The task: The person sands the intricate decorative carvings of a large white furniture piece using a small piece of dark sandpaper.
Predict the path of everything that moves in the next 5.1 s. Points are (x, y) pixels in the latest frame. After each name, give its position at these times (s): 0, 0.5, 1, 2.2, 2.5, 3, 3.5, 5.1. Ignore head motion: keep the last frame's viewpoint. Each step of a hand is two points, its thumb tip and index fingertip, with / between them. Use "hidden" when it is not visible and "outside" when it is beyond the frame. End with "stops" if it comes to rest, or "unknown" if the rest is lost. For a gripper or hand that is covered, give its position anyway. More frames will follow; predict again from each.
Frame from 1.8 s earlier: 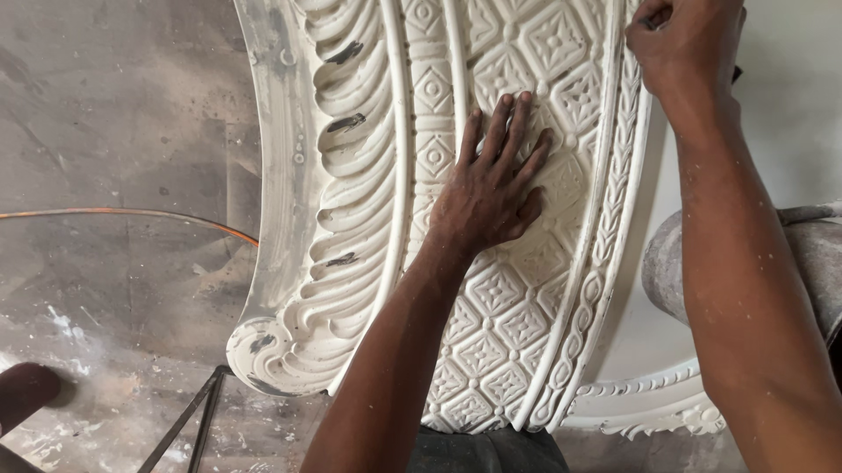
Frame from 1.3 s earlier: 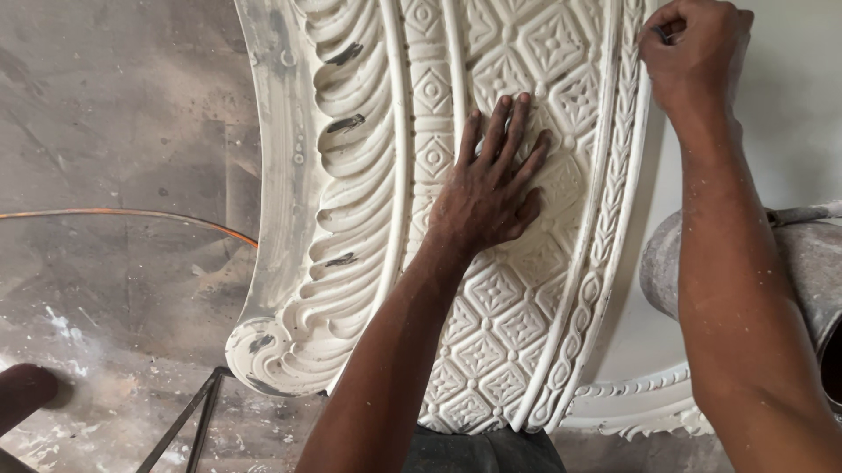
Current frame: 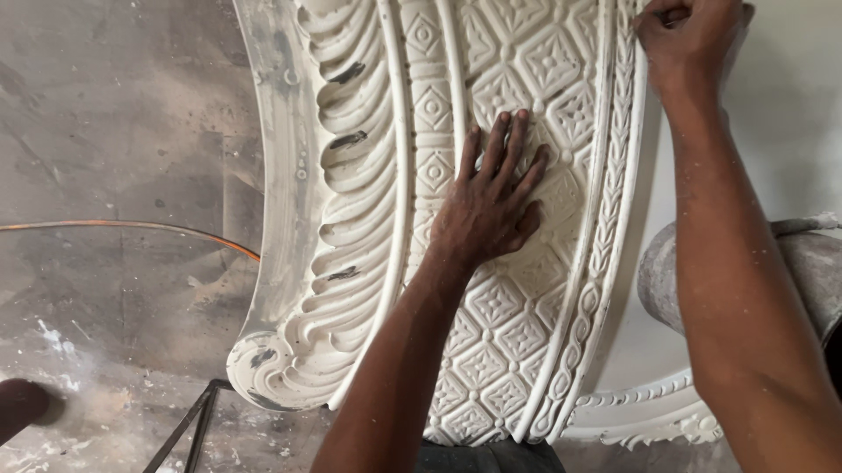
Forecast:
small dark sandpaper piece: (672, 16) hidden hidden outside outside hidden hidden hidden

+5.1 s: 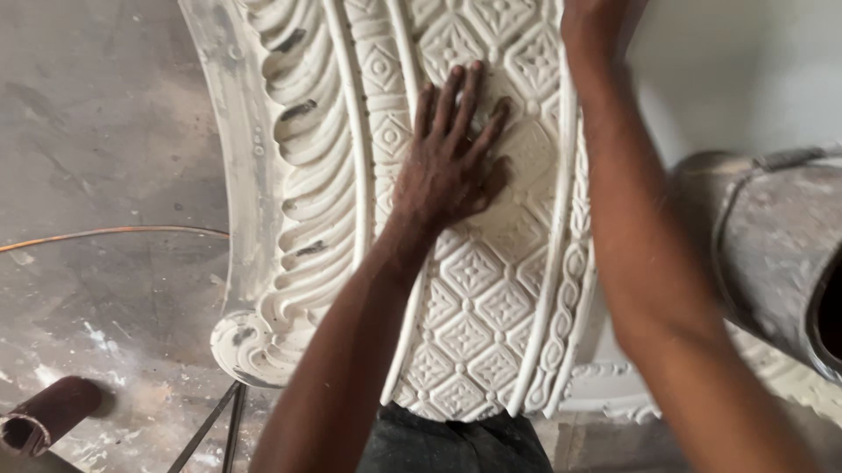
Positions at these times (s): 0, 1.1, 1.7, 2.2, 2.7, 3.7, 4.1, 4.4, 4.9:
small dark sandpaper piece: hidden outside hidden hidden (792, 310) (832, 313) outside (605, 266) (550, 284)
grey metal bucket: (770, 250) (770, 250) (770, 250) (808, 204) (781, 293) (749, 269) stops
left hand: (504, 162)/(503, 100) (493, 239)/(500, 194) (496, 255)/(505, 219) (479, 239)/(485, 200) (474, 233)/(483, 195) (477, 235)/(491, 200) (483, 232)/(495, 197) (481, 206)/(492, 169) (460, 185)/(465, 144)
right hand: outside/(595, 8) outside outside (821, 193)/(823, 180) (786, 261)/(769, 261) (739, 267)/(733, 244) (754, 319)/(749, 272) (606, 263)/(616, 233) (527, 160)/(576, 122)

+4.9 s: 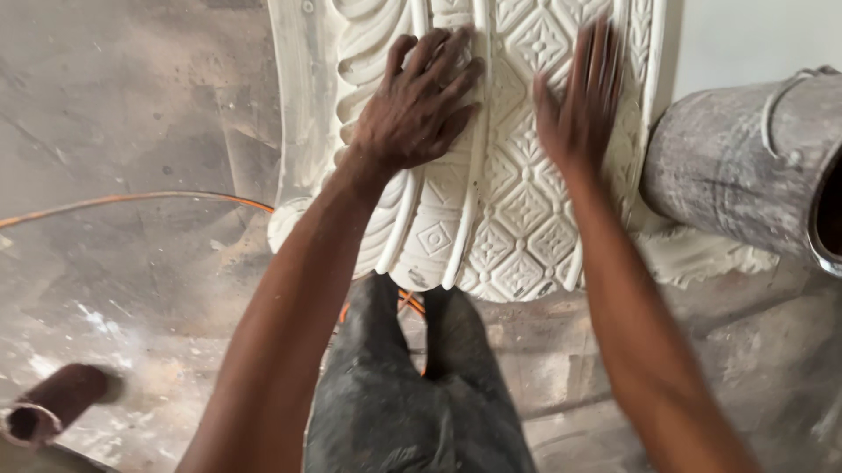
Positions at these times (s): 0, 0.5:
small dark sandpaper piece: (574, 207) (528, 230)
right hand: (543, 86)/(593, 39) (475, 264)/(527, 221)

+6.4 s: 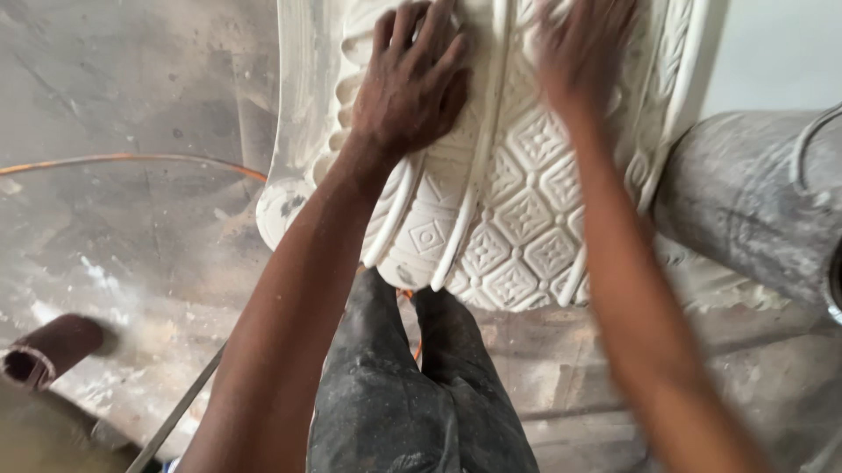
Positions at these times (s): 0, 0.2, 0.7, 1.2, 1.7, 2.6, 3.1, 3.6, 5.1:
small dark sandpaper piece: hidden (495, 214) (527, 147) (540, 11) outside outside outside hidden outside
left hand: (458, 77)/(465, 37) (456, 73)/(464, 35) (461, 42)/outside (477, 67)/(467, 10) (474, 56)/outside (472, 45)/outside (466, 43)/outside unknown
right hand: (522, 52)/outside (443, 246)/(476, 197) (463, 215)/(496, 160) outside outside outside (824, 250)/(833, 215) (829, 192)/outside outside

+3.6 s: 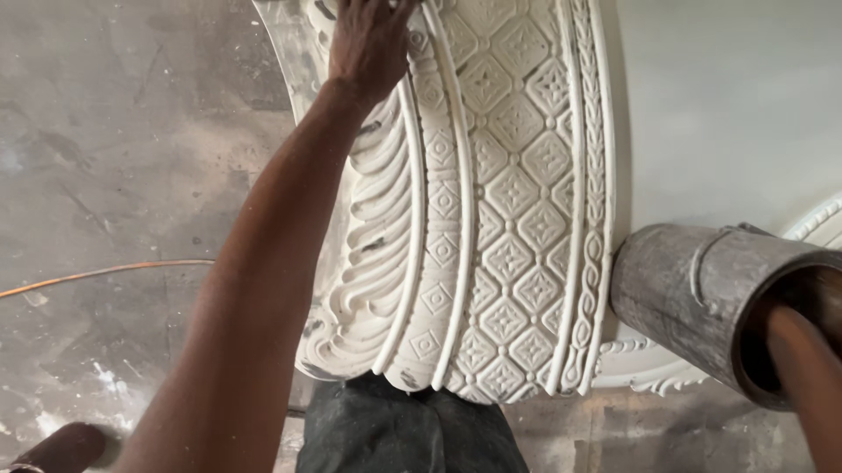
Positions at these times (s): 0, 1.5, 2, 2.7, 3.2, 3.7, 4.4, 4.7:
small dark sandpaper piece: hidden outside outside (520, 134) outside outside (522, 108) (515, 283)
small dark sandpaper piece: hidden outside (393, 4) (397, 3) outside outside (409, 1) (427, 17)
right hand: (739, 272)/(749, 247) (547, 9)/outside (506, 59)/(537, 2) (474, 176)/(504, 129) (492, 50)/outside (530, 29)/outside (472, 158)/(506, 115) (504, 314)/(509, 283)

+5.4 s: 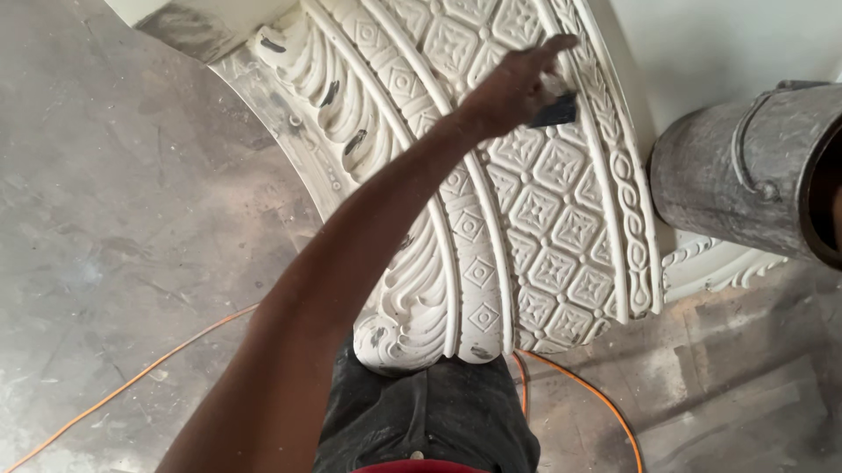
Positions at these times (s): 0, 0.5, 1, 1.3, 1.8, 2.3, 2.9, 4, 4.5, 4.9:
small dark sandpaper piece: hidden hidden hidden hidden hidden (500, 276) hidden (476, 301) (485, 247) (481, 212)
left hand: (554, 94)/(576, 41) (384, 45)/(401, 25) (353, 48)/(354, 12) (346, 42)/(346, 4) (352, 38)/outside (354, 33)/outside (344, 28)/outside (369, 61)/(372, 0) (344, 48)/(320, 30) unknown
right hand: (765, 262)/(768, 236) (675, 282)/(674, 257) (398, 79)/(409, 36) (437, 154)/(449, 119) (441, 200)/(454, 166) (468, 294)/(490, 266) (366, 61)/(378, 20) (432, 324)/(468, 292) (433, 292)/(478, 259) (414, 228)/(465, 194)

